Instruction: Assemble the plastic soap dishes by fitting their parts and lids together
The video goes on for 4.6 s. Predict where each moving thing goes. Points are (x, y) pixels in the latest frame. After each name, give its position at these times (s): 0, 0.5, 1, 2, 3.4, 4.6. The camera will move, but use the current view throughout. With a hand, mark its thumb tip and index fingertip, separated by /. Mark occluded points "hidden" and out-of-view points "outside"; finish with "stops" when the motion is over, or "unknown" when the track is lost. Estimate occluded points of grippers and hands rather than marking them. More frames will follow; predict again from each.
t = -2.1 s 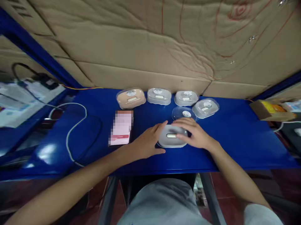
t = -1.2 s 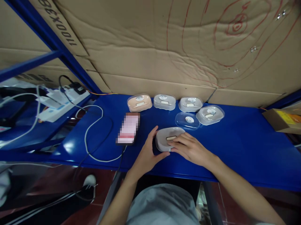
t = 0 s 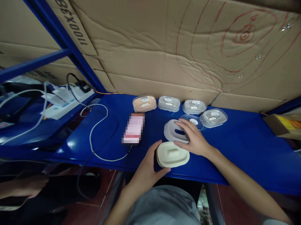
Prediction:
grey slotted soap dish insert: (176, 131) (167, 126) (166, 126) (166, 126) (169, 130) (163, 144)
cream soap dish base: (173, 154) (173, 158) (170, 161) (165, 159) (164, 153) (163, 146)
clear lid with sticker: (193, 122) (193, 122) (194, 131) (167, 107) (168, 117) (168, 117)
left hand: (167, 166)/(161, 142) (166, 174)/(170, 151) (159, 176)/(166, 151) (159, 176)/(164, 150) (163, 165)/(153, 140) (152, 144)/(153, 135)
right hand: (175, 142)/(175, 123) (171, 132)/(170, 115) (195, 141)/(191, 128) (171, 117)/(167, 110) (182, 138)/(175, 132) (174, 156)/(169, 146)

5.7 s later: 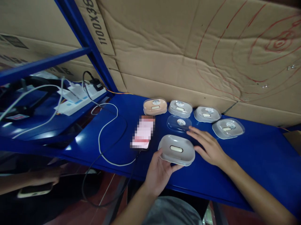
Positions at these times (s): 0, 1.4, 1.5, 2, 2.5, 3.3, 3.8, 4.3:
grey slotted soap dish insert: (176, 150) (177, 154) (178, 153) (181, 153) (184, 153) (181, 151) (180, 151) (179, 152)
cream soap dish base: (176, 152) (177, 157) (178, 155) (181, 156) (183, 156) (181, 153) (180, 154) (179, 154)
clear lid with sticker: (179, 123) (178, 152) (179, 151) (182, 151) (184, 151) (182, 148) (181, 149) (180, 150)
left hand: (162, 147)/(169, 139) (165, 149)/(174, 145) (166, 148)/(174, 145) (164, 149)/(175, 142) (165, 152)/(174, 141) (165, 146)/(173, 140) (164, 147)/(173, 141) (167, 151)/(172, 143)
right hand: (192, 147)/(187, 132) (184, 169)/(179, 155) (185, 168)/(181, 154) (189, 167)/(188, 153) (192, 168)/(191, 153) (186, 167)/(188, 148) (187, 169)/(188, 152) (188, 170)/(185, 157)

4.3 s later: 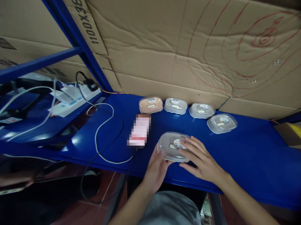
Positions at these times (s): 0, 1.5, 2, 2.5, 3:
grey slotted soap dish insert: (174, 148) (246, 155) stops
cream soap dish base: (174, 149) (244, 156) stops
clear lid with sticker: (175, 146) (248, 153) stops
grey slotted soap dish insert: (222, 124) (220, 124) (187, 144) (189, 149) (180, 159)
cream soap dish base: (221, 125) (219, 126) (186, 146) (187, 151) (179, 160)
clear lid with sticker: (223, 122) (221, 122) (188, 141) (199, 128) (204, 128)
left hand: (163, 147)/(167, 139) (175, 163)/(179, 151) (180, 167)/(173, 138) (180, 164)/(179, 140) (177, 169)/(171, 140)
right hand: (183, 164)/(179, 151) (223, 127)/(219, 114) (185, 156)/(184, 131) (192, 134)/(195, 119) (181, 173)/(174, 149)

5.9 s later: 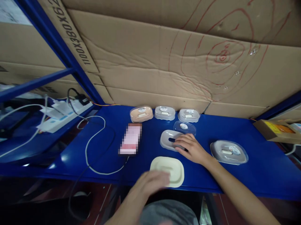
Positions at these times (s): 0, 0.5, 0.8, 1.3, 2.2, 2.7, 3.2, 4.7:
grey slotted soap dish insert: (172, 141) (168, 146) (164, 149) (166, 153) (163, 148) (165, 149) (198, 133) (206, 133)
cream soap dish base: (167, 171) (164, 161) (164, 151) (166, 154) (163, 150) (165, 151) (198, 134) (206, 135)
clear lid with sticker: (184, 128) (184, 128) (184, 128) (183, 128) (162, 145) (165, 146) (198, 130) (207, 132)
grey slotted soap dish insert: (189, 116) (189, 116) (189, 116) (189, 116) (189, 116) (189, 116) (189, 116) (172, 159)
cream soap dish base: (189, 117) (189, 117) (189, 117) (189, 117) (189, 117) (189, 117) (189, 117) (172, 161)
clear lid with sticker: (189, 114) (189, 114) (189, 114) (189, 114) (189, 114) (189, 114) (189, 114) (172, 127)
left hand: (154, 192)/(154, 174) (165, 170)/(154, 144) (164, 159)/(145, 136) (155, 152)/(156, 143) (150, 148)/(156, 142) (152, 149)/(157, 143) (156, 151)/(161, 146) (167, 175)/(162, 148)
right hand: (176, 149)/(173, 144) (174, 156)/(170, 149) (171, 163)/(164, 157) (182, 135)/(183, 123) (170, 159)/(165, 143) (172, 162)/(167, 143) (203, 141)/(200, 129) (175, 134)/(173, 125)

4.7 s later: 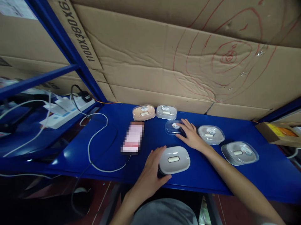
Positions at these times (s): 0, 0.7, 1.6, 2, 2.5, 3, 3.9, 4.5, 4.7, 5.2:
grey slotted soap dish insert: (174, 159) (177, 148) (177, 140) (175, 139) (168, 147) (166, 149) (165, 148) (166, 152) (166, 152) (166, 155)
cream soap dish base: (174, 161) (170, 163) (168, 164) (161, 159) (163, 161) (165, 153) (165, 151) (166, 153) (166, 154) (166, 157)
clear lid with sticker: (175, 128) (177, 125) (177, 125) (177, 125) (177, 125) (177, 125) (177, 125) (179, 135) (182, 134) (167, 152)
left hand: (169, 175)/(165, 148) (169, 174)/(164, 148) (161, 165)/(155, 147) (151, 159)/(151, 151) (151, 153)/(156, 147) (156, 148)/(159, 142) (156, 147)/(158, 141) (152, 146)/(157, 143) (154, 147)/(160, 145) (156, 150)/(161, 146)
right hand: (177, 135)/(175, 125) (180, 160)/(176, 151) (175, 170)/(169, 153) (180, 154)/(174, 143) (177, 159)/(172, 150) (174, 161)/(167, 154) (173, 161)/(165, 153) (179, 143)/(178, 129) (179, 145)/(180, 129) (171, 169)/(166, 149)

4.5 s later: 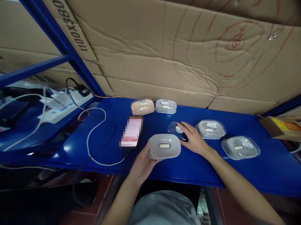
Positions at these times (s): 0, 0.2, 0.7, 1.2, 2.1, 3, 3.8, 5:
grey slotted soap dish insert: (164, 146) (165, 147) (164, 150) (163, 152) (164, 136) (194, 112) stops
cream soap dish base: (164, 148) (165, 149) (164, 152) (163, 154) (165, 138) (193, 113) stops
clear lid with sticker: (178, 130) (181, 129) (165, 147) (164, 149) (165, 133) (194, 110) stops
grey soap dish with cream base: (166, 107) (166, 107) (166, 107) (166, 107) (166, 107) (166, 107) (176, 147) (178, 152)
clear lid with sticker: (166, 104) (166, 104) (166, 104) (166, 104) (166, 104) (166, 104) (176, 139) (169, 114)
left hand: (151, 141)/(156, 137) (153, 142)/(159, 140) (154, 145)/(160, 141) (161, 157)/(160, 138) (152, 143)/(155, 135) (155, 146)/(160, 141) (151, 142)/(155, 136) (176, 166)/(169, 141)
right hand: (178, 138)/(178, 123) (178, 140)/(179, 124) (169, 164)/(165, 144) (169, 165)/(165, 149) (175, 143)/(167, 131) (169, 114)/(168, 102) (175, 146)/(177, 133) (180, 148)/(172, 130)

